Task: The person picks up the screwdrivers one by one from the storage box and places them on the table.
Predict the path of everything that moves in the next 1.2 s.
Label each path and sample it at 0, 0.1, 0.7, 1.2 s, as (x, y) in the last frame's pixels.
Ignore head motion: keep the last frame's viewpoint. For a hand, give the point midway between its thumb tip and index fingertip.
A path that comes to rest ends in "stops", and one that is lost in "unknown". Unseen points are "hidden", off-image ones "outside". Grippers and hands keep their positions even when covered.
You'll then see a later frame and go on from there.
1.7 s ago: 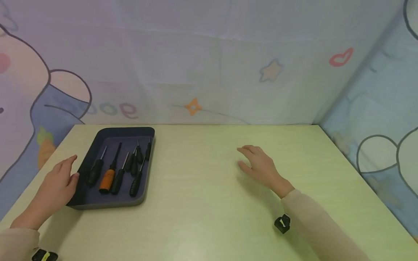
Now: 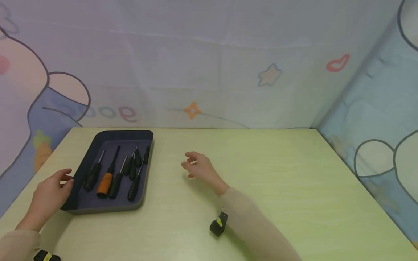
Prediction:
right hand: (184, 157) (180, 159) (160, 168) (148, 172)

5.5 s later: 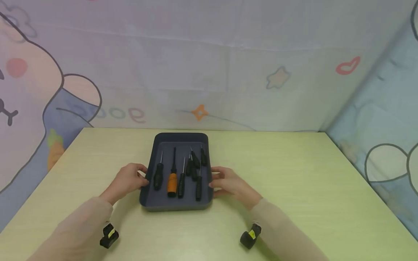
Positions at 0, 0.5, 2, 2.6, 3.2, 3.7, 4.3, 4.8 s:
dark gray storage tray: (178, 171) (190, 171) (214, 172) (222, 172) stops
left hand: (150, 176) (161, 175) (183, 175) (191, 177) stops
right hand: (208, 175) (219, 175) (241, 176) (247, 177) (247, 177) (247, 176) (247, 175) (249, 166)

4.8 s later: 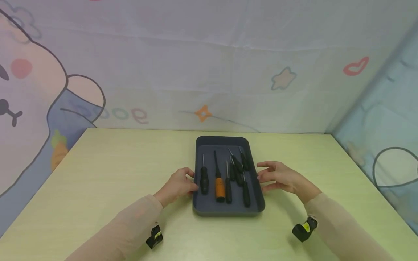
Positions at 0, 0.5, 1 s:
right hand: (254, 169) (252, 161) (245, 158)

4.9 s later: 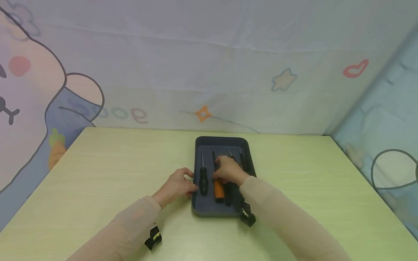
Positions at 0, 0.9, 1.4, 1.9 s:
orange-handled screwdriver: (217, 181) (218, 181) (219, 176) (222, 171)
right hand: (213, 167) (214, 168) (215, 165) (218, 157)

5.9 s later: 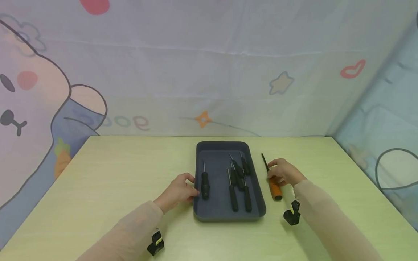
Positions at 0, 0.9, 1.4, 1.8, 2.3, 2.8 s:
right hand: (263, 169) (265, 160) (260, 155) (253, 154) (245, 159) (236, 164)

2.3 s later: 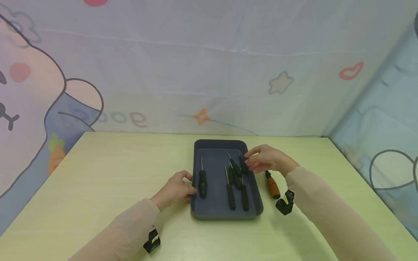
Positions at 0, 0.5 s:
right hand: (243, 158) (234, 163)

